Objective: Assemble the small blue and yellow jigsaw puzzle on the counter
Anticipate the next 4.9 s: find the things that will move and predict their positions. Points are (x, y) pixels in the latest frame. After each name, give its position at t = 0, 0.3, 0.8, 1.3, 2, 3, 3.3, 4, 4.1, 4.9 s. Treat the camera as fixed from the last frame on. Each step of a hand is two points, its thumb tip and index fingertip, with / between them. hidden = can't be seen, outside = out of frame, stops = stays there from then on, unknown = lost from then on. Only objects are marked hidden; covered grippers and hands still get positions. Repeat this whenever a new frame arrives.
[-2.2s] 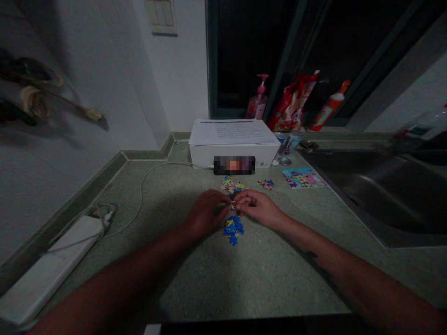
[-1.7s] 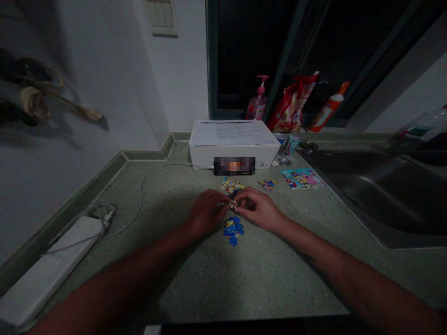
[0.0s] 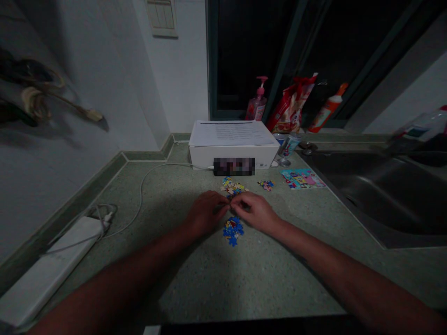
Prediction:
blue patterned puzzle piece: (230, 203) (229, 203) (230, 203) (269, 181) hidden hidden hidden hidden hidden hidden
pink and yellow puzzle piece: hidden hidden hidden hidden hidden (231, 200) (231, 200) (231, 219) (231, 223) (231, 224)
left hand: (224, 206)/(228, 206) (224, 207)/(228, 208) (224, 207)/(228, 209) (222, 204)/(229, 205) (221, 205)/(229, 205) (225, 206)/(229, 204) (224, 203)/(229, 201) (220, 198)/(226, 195) stops
right hand: (232, 206)/(231, 208) (232, 206)/(231, 208) (232, 208)/(231, 209) (271, 181)/(269, 182) (245, 192)/(245, 190) (232, 200)/(235, 204) (232, 201)/(232, 201) (235, 219)/(232, 220) (234, 226)/(232, 225) (242, 189)/(238, 189)

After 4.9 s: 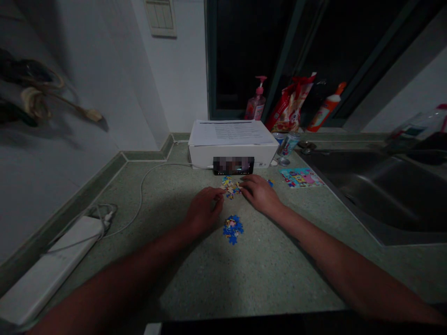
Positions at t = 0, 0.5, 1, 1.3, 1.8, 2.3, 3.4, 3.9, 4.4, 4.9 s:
pink and white puzzle piece: (238, 188) (232, 196) (231, 202) (229, 200) (242, 187) (264, 180) hidden hidden hidden hidden
left hand: (219, 199)/(226, 195) (223, 204)/(231, 197) (226, 203)/(232, 204) (224, 203)/(228, 201) stops
right hand: (242, 188)/(238, 189) (234, 195)/(230, 198) (232, 199)/(231, 197) (233, 203)/(229, 197) (245, 189)/(243, 186) (263, 184)/(262, 182) (248, 190)/(241, 184) (250, 190)/(241, 185) (249, 190)/(240, 187) (253, 186)/(245, 180)

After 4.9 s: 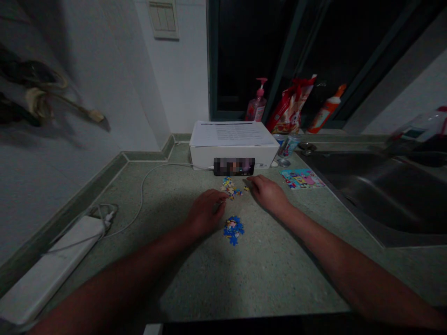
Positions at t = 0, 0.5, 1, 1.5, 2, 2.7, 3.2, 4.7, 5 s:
yellow and blue puzzle piece: hidden (232, 196) (230, 202) (231, 203) (229, 202) (238, 219) stops
yellow patterned puzzle piece: (246, 189) (246, 189) (246, 189) (246, 189) (246, 189) (246, 189) (246, 189) (231, 203) (232, 204)
left hand: (222, 203)/(229, 201) (224, 204)/(229, 200) (230, 207)/(231, 208) (229, 208)/(230, 208) (227, 205)/(231, 202) (232, 219)/(237, 215) (229, 217)/(236, 213) (227, 205)/(227, 206) (228, 206)/(229, 207)
right hand: (254, 187)/(245, 181) (238, 199)/(230, 198) (234, 207)/(223, 211) (234, 207)/(225, 208) (248, 192)/(238, 187) (248, 191)/(242, 185) (247, 190)/(240, 185) (231, 205)/(232, 201) (232, 206)/(234, 203)

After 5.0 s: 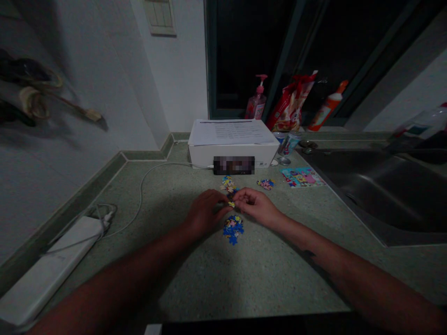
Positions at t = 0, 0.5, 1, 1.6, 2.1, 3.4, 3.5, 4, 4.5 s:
yellow patterned puzzle piece: (231, 204) (231, 223) (233, 229) hidden hidden hidden hidden hidden hidden
left hand: (227, 206)/(228, 207) (219, 199)/(225, 198) (217, 199)/(224, 198) (218, 201)/(225, 199) (218, 201)/(226, 199) (219, 201)/(227, 200) (219, 202)/(228, 200) (219, 202)/(228, 201) (218, 202)/(225, 199)
right hand: (232, 206)/(234, 202) (232, 225)/(233, 221) (238, 198)/(233, 190) (240, 195)/(235, 192) stops

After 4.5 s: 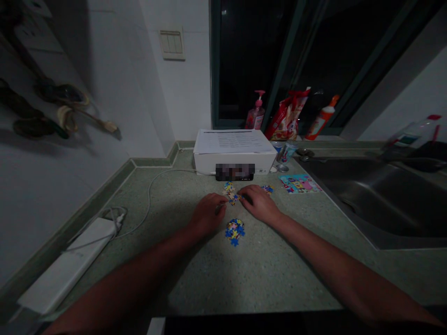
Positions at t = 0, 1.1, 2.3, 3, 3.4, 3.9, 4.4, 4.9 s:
multicolored puzzle piece: (236, 196) (233, 193) (229, 203) (263, 188) (263, 189) hidden hidden hidden
right hand: (242, 198)/(237, 196) (239, 194)/(236, 191) (232, 206)/(229, 205) (266, 184)/(263, 184) (267, 188)/(264, 188) (232, 200)/(227, 194) (232, 202)/(229, 202) (240, 192)/(237, 192)

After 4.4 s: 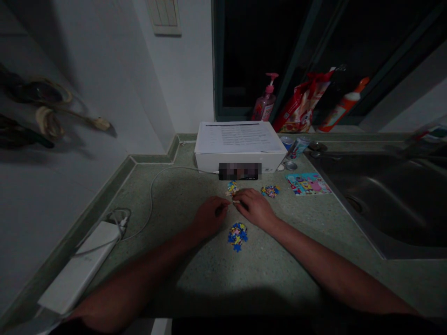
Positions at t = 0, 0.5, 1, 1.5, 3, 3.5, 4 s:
blue and pink puzzle piece: hidden (240, 194) (237, 195) (239, 197) (237, 198) (238, 199) (249, 192)
left hand: (223, 208)/(229, 206) (224, 207)/(229, 204) (235, 199)/(239, 197) (231, 202)/(234, 204) (229, 200)/(232, 199) (230, 199)/(233, 199) (230, 205)/(237, 205)
right hand: (235, 203)/(231, 203) (243, 193)/(240, 192) (237, 196)/(239, 195) (241, 194)/(242, 194) (239, 200)/(238, 198) (239, 200)/(238, 199) (252, 194)/(248, 191)

